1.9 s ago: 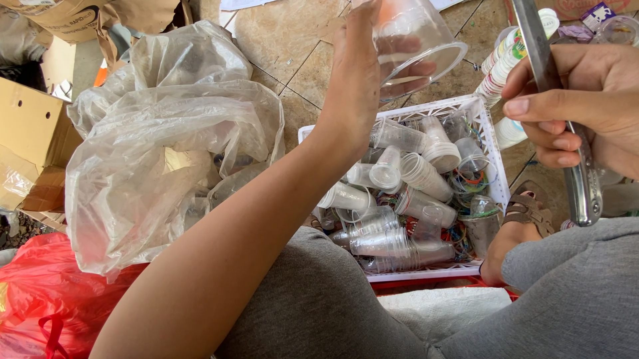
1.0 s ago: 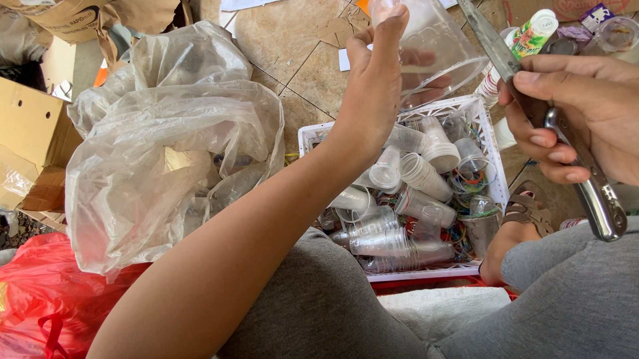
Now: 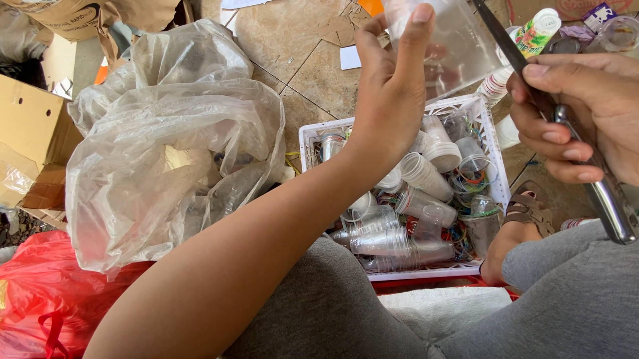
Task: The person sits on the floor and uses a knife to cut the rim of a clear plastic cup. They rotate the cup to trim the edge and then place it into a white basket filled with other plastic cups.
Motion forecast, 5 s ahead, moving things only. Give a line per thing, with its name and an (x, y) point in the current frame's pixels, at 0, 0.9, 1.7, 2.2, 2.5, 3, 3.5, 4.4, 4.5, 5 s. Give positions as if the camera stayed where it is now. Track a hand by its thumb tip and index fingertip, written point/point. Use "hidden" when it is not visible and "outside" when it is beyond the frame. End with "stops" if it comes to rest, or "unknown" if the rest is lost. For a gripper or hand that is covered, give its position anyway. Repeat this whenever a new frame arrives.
clear plastic cup: (441, 42) (446, 48) (426, 42) (428, 41) (441, 47) (445, 52) (434, 44) (428, 43) (434, 45) (434, 45)
left hand: (418, 22)/(402, 18) (427, 33)/(403, 22) (411, 22)/(385, 18) (414, 21)/(381, 10) (432, 30)/(395, 17) (439, 32)/(398, 22) (416, 23)/(388, 12) (410, 23)/(382, 7) (414, 24)/(383, 10) (409, 33)/(387, 9)
right hand: (533, 68)/(521, 96) (531, 64)/(522, 94) (522, 74)/(516, 101) (526, 72)/(517, 97) (527, 68)/(518, 93) (525, 70)/(519, 96) (532, 60)/(522, 87) (523, 80)/(514, 105) (523, 77)/(515, 102) (529, 71)/(517, 98)

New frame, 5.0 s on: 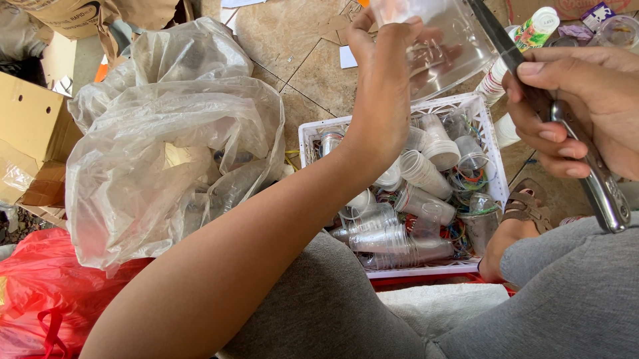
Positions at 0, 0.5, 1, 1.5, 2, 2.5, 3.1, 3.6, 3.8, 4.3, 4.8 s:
clear plastic cup: (433, 42) (437, 42) (439, 45) (437, 44) (435, 43) (436, 43) (443, 15) (433, 31) (428, 31) (335, 88) (375, 148)
knife with dark handle: (545, 104) (546, 104) (544, 104) (545, 104) (541, 103) (543, 102) (551, 93) (553, 90) (552, 81) outside outside
left hand: (409, 30)/(387, 7) (419, 27)/(390, 10) (420, 28)/(398, 15) (415, 26)/(392, 14) (415, 26)/(392, 13) (421, 25)/(395, 11) (433, 18)/(402, 10) (442, 7)/(396, 4) (428, 9)/(388, 7) (319, 97)/(291, 49) (340, 136)/(385, 121)
right hand: (527, 68)/(516, 96) (527, 66)/(516, 96) (523, 68)/(515, 96) (523, 68)/(516, 96) (521, 68)/(514, 95) (523, 66)/(515, 94) (531, 58)/(527, 97) (540, 52)/(509, 66) (549, 39)/(525, 40) outside/(626, 54) outside

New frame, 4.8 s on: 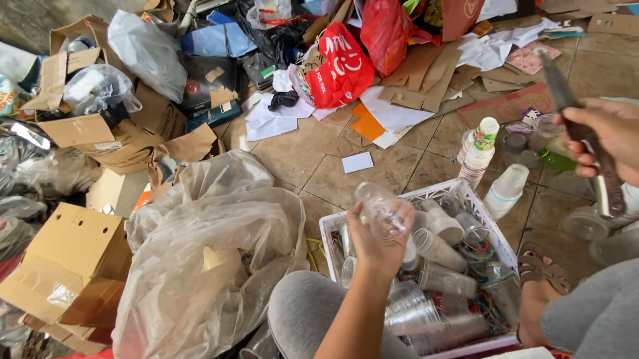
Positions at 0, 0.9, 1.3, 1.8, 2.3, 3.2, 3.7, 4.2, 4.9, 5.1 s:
clear plastic cup: (384, 211) (392, 207) (408, 201) (405, 207) (399, 210) stops
knife with dark handle: (579, 128) (458, 239) (458, 221) (461, 237) (448, 253) (445, 252) (447, 247) (448, 248) (442, 247) (443, 245)
left hand: (359, 205)/(387, 193) (371, 207)/(386, 196) (387, 200)/(405, 190) (388, 202)/(397, 194) (391, 210)/(387, 198) (386, 211)/(381, 195) (393, 207)/(388, 198) (393, 211)/(381, 200) (387, 209)/(376, 195) (393, 209)/(380, 196)
right hand: (569, 113)/(557, 122) (450, 227)/(445, 229) (457, 215)/(454, 215) (456, 229)/(449, 233) (447, 246)/(438, 255) (444, 244)/(443, 259) (444, 237)/(441, 255) (443, 237)/(439, 255) stops

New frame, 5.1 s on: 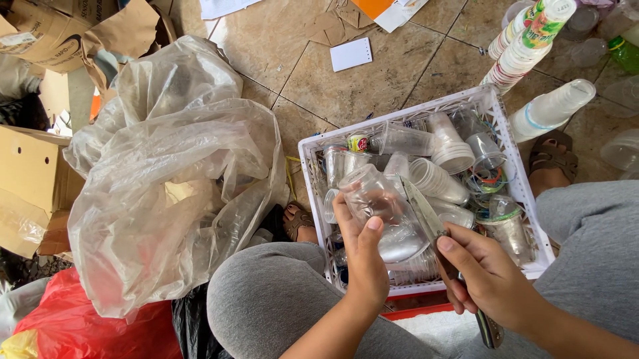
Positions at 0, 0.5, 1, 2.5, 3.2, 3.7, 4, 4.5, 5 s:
clear plastic cup: (383, 212) (385, 211) (378, 204) (378, 210) (381, 211) (376, 207) (388, 229) (377, 233) (375, 225)
knife with dark handle: (446, 257) (447, 256) (446, 254) (447, 260) (447, 257) (456, 250) (462, 246) (462, 245) (445, 250)
left hand: (377, 221)/(361, 183) (383, 217)/(357, 182) (379, 213)/(350, 180) (365, 211)/(355, 180) (371, 212)/(354, 180) (368, 207)/(350, 181) (407, 251)/(353, 199) (394, 253)/(339, 207) (393, 245)/(337, 198)
right hand: (444, 242)/(434, 264) (445, 240)/(429, 258) (445, 241)/(433, 258) (444, 242)/(431, 262) (443, 241)/(428, 259) (443, 260)/(435, 249) (434, 272)/(437, 248) (438, 255)/(434, 246) (446, 243)/(421, 240)

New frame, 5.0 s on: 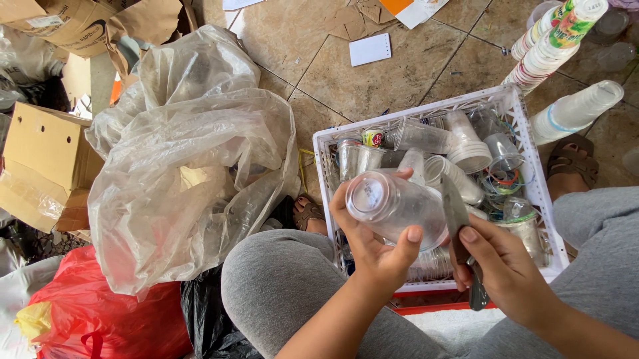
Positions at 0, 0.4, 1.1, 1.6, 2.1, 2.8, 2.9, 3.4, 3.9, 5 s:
clear plastic cup: (397, 207) (396, 194) (416, 204) (428, 213) (438, 215) (411, 196) (391, 193) (375, 207) (390, 201) (391, 203)
knife with dark handle: (462, 241) (472, 232) (500, 220) (503, 227) (520, 229) (504, 221) (494, 224) (441, 253) (444, 250) (449, 239)
left hand: (415, 228)/(361, 179) (368, 184)/(397, 164) (387, 187)/(407, 175) (403, 199)/(413, 184) (422, 201)/(395, 167) (382, 192)/(388, 163) (359, 192)/(370, 163) (335, 185)/(357, 169) (354, 185)/(375, 169) (361, 185)/(383, 171)
right hand: (465, 235)/(438, 231) (474, 218)/(458, 236) (471, 249)/(473, 221) (467, 255)/(465, 233) (474, 254)/(479, 239) (483, 239)/(478, 213) (492, 225)/(470, 226) (443, 255)/(428, 252) (443, 256)/(426, 248) (446, 244)/(432, 242)

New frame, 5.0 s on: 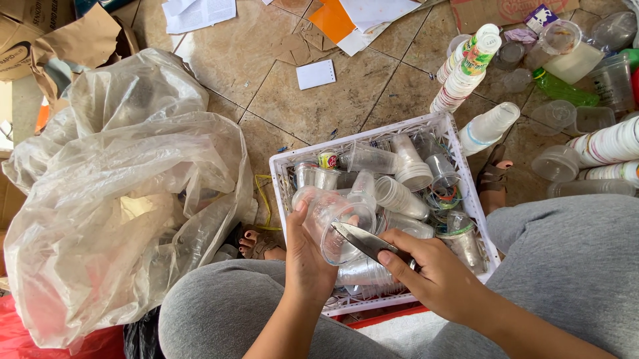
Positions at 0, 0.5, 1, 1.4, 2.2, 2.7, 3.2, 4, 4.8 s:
clear plastic cup: (333, 222) (332, 225) (333, 219) (334, 224) (333, 231) (336, 233) (337, 237) (317, 228) (318, 231)
left hand: (303, 207)/(324, 192) (297, 209)/(316, 188) (293, 205)/(323, 190) (296, 218)/(295, 187) (293, 204)/(317, 197) (297, 213)/(321, 200) (303, 218)/(314, 204) (274, 211)/(299, 195) (286, 218)/(299, 199)
right hand: (382, 257)/(372, 256) (383, 257)/(370, 253) (387, 258)/(373, 251) (385, 259)/(375, 251) (383, 268)/(381, 264) (379, 265)/(378, 264) (378, 265)/(370, 255) (379, 264)/(380, 268) (377, 263)/(378, 270)

